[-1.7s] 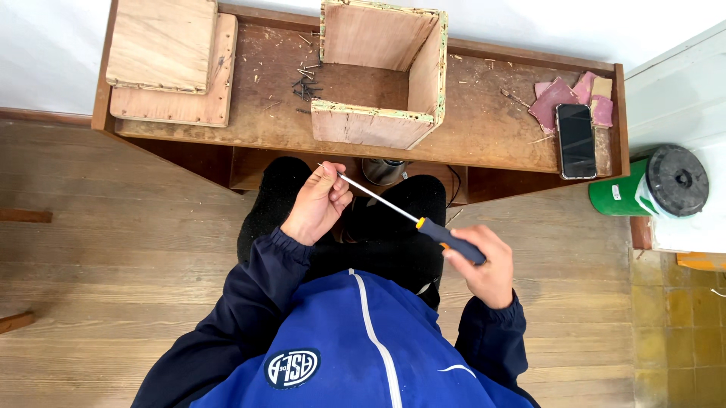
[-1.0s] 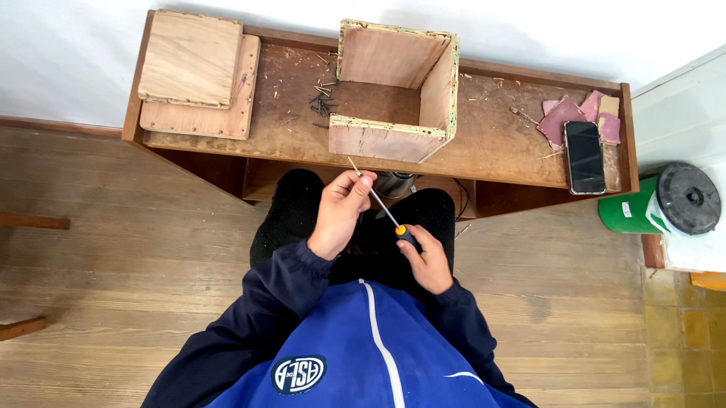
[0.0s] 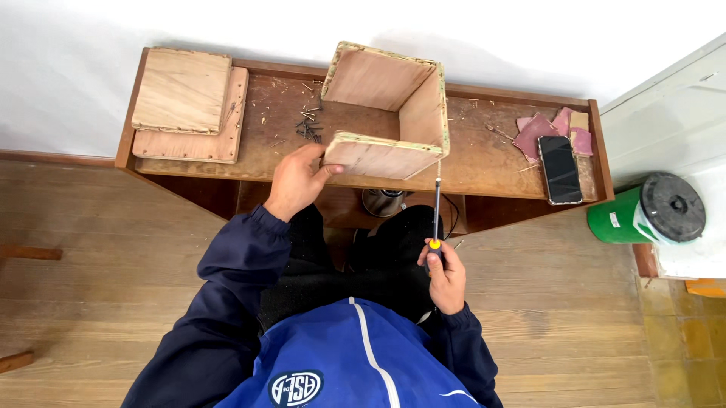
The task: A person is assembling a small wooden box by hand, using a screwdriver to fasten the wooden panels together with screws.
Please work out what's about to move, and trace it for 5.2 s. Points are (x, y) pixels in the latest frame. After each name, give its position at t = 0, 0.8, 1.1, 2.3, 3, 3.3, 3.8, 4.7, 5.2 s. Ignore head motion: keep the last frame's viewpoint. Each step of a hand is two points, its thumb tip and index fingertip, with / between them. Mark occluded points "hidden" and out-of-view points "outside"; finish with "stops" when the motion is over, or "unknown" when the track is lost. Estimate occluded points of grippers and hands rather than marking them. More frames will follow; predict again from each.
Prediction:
screwdriver with dark blue and orange handle: (436, 229) (467, 239) (471, 245) (490, 235) (491, 222) (514, 206) (513, 190) (488, 178) (500, 174)
three-sided plywood box: (388, 112) (425, 117) (425, 116) (398, 135) (399, 135) (404, 136) (399, 131) (390, 121) (390, 120)
small brass screw: (439, 170) (487, 178) (496, 180) (511, 172) (504, 160) (519, 142) (498, 125) (445, 122) (448, 120)
left hand: (343, 168)/(331, 155) (415, 167)/(394, 161) (427, 145)/(403, 148) (375, 48)/(393, 59) (382, 62)/(366, 89) (397, 72)/(374, 65) (425, 88)/(432, 86) (417, 85)/(425, 85) (416, 85)/(425, 84)
right hand: (433, 253)/(427, 241) (460, 261)/(453, 250) (463, 265)/(457, 252) (482, 259)/(477, 248) (486, 245)/(482, 233) (511, 229)/(509, 218) (514, 214)/(515, 205) (500, 201)/(505, 189) (514, 195)/(521, 185)

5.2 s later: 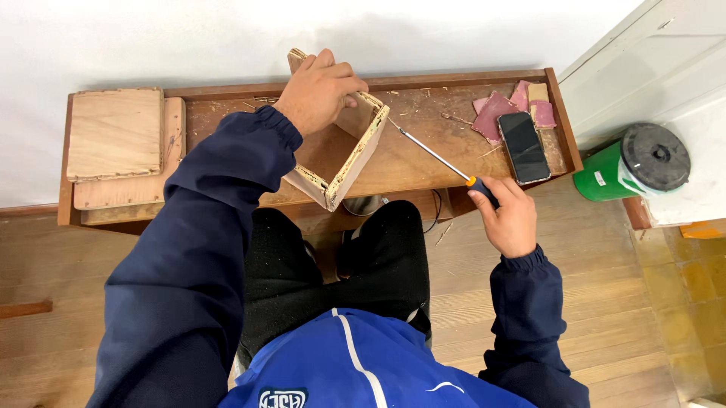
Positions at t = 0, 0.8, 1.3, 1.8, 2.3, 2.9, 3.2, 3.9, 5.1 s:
screwdriver with dark blue and orange handle: (456, 171) (459, 166) (451, 166) (456, 166) (463, 161) (463, 156) (474, 161) (472, 158) (470, 167)
right hand: (472, 192)/(478, 179) (476, 187)/(481, 173) (467, 186)/(473, 174) (472, 187)/(477, 175) (479, 183)/(487, 167) (480, 172)/(487, 155) (488, 177)/(499, 161) (487, 176)/(497, 158) (507, 196)/(524, 181)

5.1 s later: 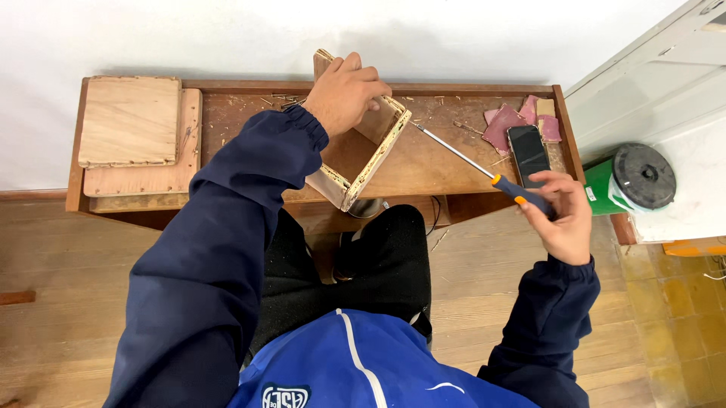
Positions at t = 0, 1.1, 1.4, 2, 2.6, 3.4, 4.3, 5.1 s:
screwdriver with dark blue and orange handle: (488, 175) (471, 173) (469, 177) (470, 175) (469, 179) (470, 179) (473, 174) (475, 174)
right hand: (523, 205)/(542, 191) (535, 198)/(516, 195) (524, 203)/(510, 195) (519, 204)/(514, 191) (518, 207)/(512, 194) (512, 210)/(517, 199) (528, 206)/(514, 209) (534, 208)/(516, 219)

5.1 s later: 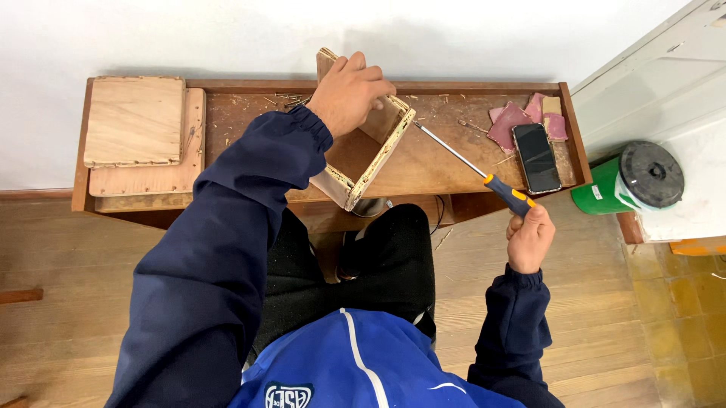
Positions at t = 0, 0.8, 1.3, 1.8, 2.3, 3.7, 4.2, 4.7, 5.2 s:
screwdriver with dark blue and orange handle: (480, 172) (480, 171) (481, 170) (483, 169) (481, 167) (479, 164) (485, 159) stops
right hand: (539, 207)/(521, 218) (530, 209)/(531, 207) (539, 208)/(523, 203) (536, 205)/(529, 204) (537, 199)/(530, 206) (505, 187)/(509, 191) (498, 180)/(517, 168) (496, 167)/(514, 162) (494, 170)/(513, 162)

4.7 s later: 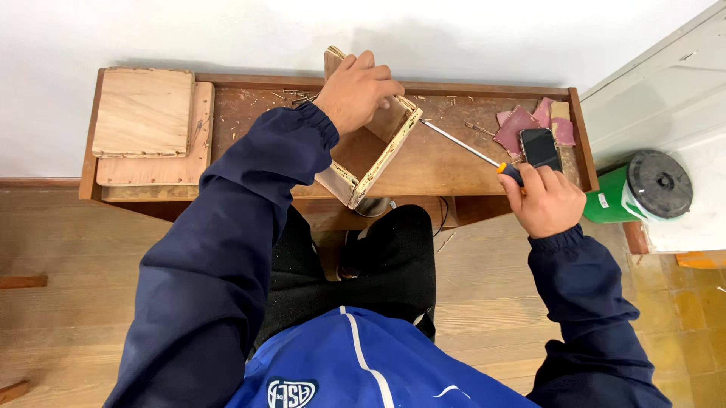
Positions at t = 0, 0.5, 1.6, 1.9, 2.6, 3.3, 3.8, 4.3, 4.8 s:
screwdriver with dark blue and orange handle: (490, 161) (490, 161) (482, 182) (475, 212) (432, 220) (429, 223) (429, 232) (425, 241) (467, 244)
left hand: (382, 94)/(397, 95) (381, 95)/(398, 96) (389, 102)/(402, 80) (377, 90)/(400, 69) (365, 148)/(426, 103) (391, 145)/(426, 114) (400, 150)/(437, 134) (408, 158)/(440, 150) (446, 183)/(452, 174)
right hand: (501, 172)/(519, 168) (499, 175)/(519, 168) (494, 198)/(484, 208) (481, 230)/(467, 231) (436, 246)/(441, 233) (436, 246)/(435, 238) (441, 253)/(430, 251) (437, 254)/(416, 261) (478, 258)/(461, 261)

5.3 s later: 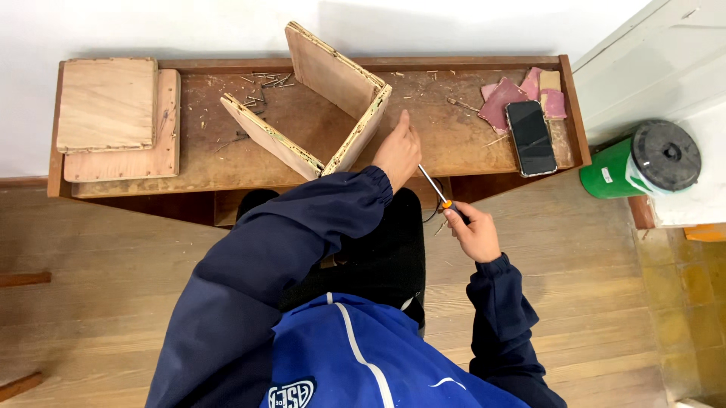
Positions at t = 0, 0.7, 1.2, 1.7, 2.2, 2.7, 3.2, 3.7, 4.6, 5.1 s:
screwdriver with dark blue and orange handle: (438, 193) (441, 187) (438, 196) (431, 199) (430, 196) (431, 204) (429, 203) (430, 209) (439, 208) (430, 207)
small brass screw: hidden (407, 127) (392, 138) (385, 140) stops
left hand: (409, 148)/(414, 136) (366, 140)/(372, 99) (330, 160)/(341, 129) (326, 160)/(339, 131) stops
right hand: (448, 212)/(446, 205) (448, 207)/(448, 200) (447, 216)/(448, 205) (440, 219)/(441, 209) (439, 216)/(442, 206) (438, 224)/(441, 219) (440, 222)/(445, 225) (454, 251)/(464, 229) (486, 263)/(476, 234) (471, 241)/(460, 236)

